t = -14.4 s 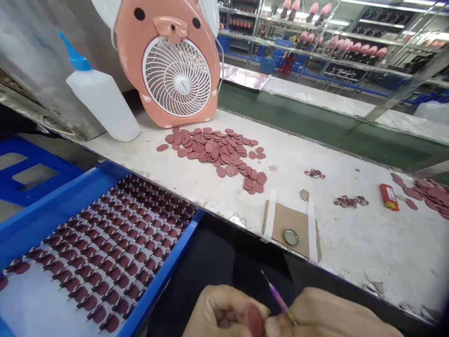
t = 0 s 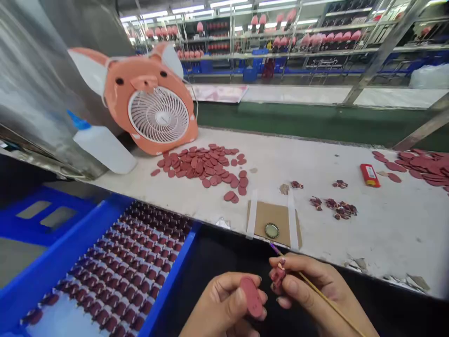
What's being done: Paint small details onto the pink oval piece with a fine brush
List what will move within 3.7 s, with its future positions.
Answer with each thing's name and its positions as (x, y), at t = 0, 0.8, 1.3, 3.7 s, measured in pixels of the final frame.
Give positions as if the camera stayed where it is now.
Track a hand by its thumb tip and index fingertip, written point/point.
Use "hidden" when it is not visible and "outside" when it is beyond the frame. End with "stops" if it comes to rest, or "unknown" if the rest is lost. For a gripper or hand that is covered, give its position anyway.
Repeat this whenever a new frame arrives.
fine brush with purple grip: (312, 286) (278, 287) (280, 291) (257, 290)
small stack of pink oval pieces: (251, 296) (238, 293) (239, 290) (228, 289)
small maroon and white painted ornament: (278, 277) (251, 290) (251, 292) (234, 299)
left hand: (254, 284)/(256, 278) (240, 283)/(253, 289) (241, 277)/(254, 289) (226, 278)/(241, 300)
right hand: (285, 284)/(274, 270) (259, 296)/(244, 286) (257, 301)/(249, 295) (241, 304)/(233, 306)

